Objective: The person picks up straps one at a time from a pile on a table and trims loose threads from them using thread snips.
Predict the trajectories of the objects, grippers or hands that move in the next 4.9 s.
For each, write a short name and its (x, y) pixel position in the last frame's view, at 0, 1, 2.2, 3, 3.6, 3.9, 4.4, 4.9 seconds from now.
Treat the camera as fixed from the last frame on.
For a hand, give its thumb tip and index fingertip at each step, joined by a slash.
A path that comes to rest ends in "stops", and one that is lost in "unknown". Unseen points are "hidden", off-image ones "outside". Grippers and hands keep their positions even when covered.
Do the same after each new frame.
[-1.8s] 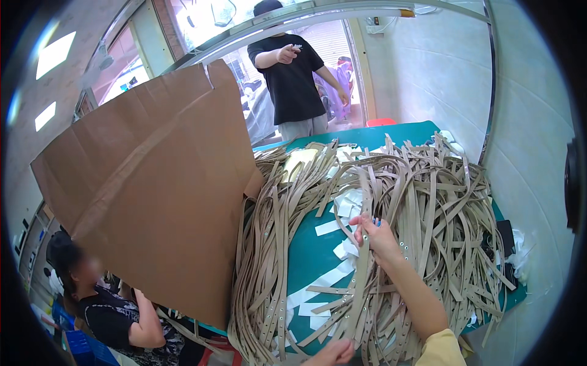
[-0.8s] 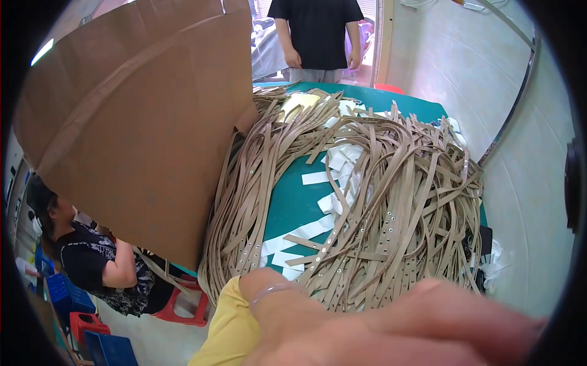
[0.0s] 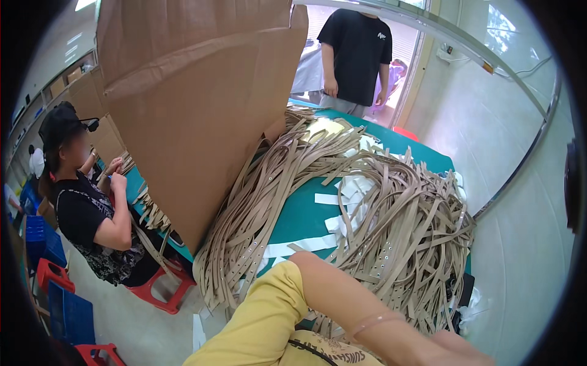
blue-handled thread snips: hidden (401, 320) (391, 291) (346, 280) (350, 240) (353, 237) (341, 247) (362, 242)
beige strap with eyelets: (347, 234) (347, 234) (361, 243) (296, 204) (296, 212) stops
beige strap with eyelets: hidden hidden hidden hidden (352, 220) (356, 216) (340, 224) (344, 256)
right hand: (464, 341)/(448, 336) (400, 323)/(392, 332) (388, 279)/(384, 275) (342, 267)/(329, 268) (345, 227)/(328, 231) (348, 223)/(332, 226) (327, 242)/(318, 245) (354, 233)/(344, 236)

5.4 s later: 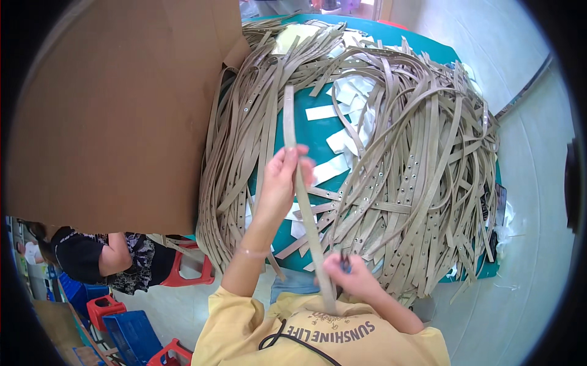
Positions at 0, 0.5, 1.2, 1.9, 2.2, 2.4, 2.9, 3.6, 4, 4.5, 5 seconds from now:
blue-handled thread snips: (346, 263) (366, 171) (377, 178) (375, 188) (366, 200) (367, 201) (375, 207) (402, 169) (372, 174) (365, 200) (394, 175)
beige strap with eyelets: (307, 215) (310, 285) (298, 301) (307, 306) (312, 305) (311, 305) (313, 305) (311, 309) (317, 310) (322, 308) (326, 306)
left hand: (293, 152)/(306, 155) (321, 257)/(324, 266) (318, 223)/(333, 232) (329, 178)/(338, 176) (334, 195)/(345, 186) (335, 199)/(345, 192) (334, 201)/(347, 197) (328, 196)/(336, 219) (334, 201)/(345, 189) (335, 203)/(343, 185) (345, 213)/(355, 200)
right hand: (327, 261)/(323, 260) (345, 163)/(335, 166) (357, 170)/(344, 170) (366, 197)/(362, 188) (358, 204)/(367, 178) (356, 208)/(365, 184) (368, 201)/(375, 181) (381, 160)/(366, 170) (364, 183)/(369, 168) (357, 203)/(366, 189) (373, 171)/(369, 176)

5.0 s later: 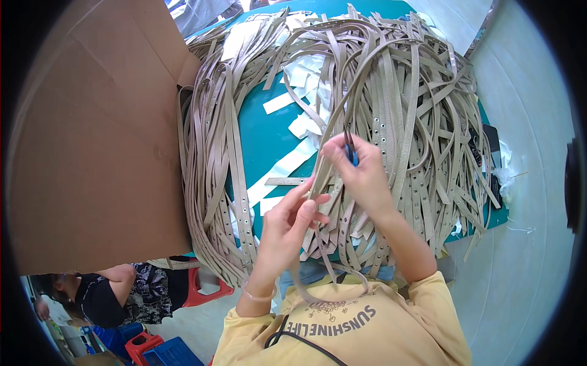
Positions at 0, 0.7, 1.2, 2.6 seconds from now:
blue-handled thread snips: (350, 149) (320, 196) (323, 194) outside
beige strap with eyelets: (309, 298) (312, 300) (313, 300) (309, 203)
left hand: (306, 201)/(318, 184) (298, 200)/(305, 186) (297, 203)/(305, 188) (345, 125)/(334, 134)
right hand: (324, 151)/(326, 156) (313, 204)/(319, 183) (319, 199)/(324, 184) outside

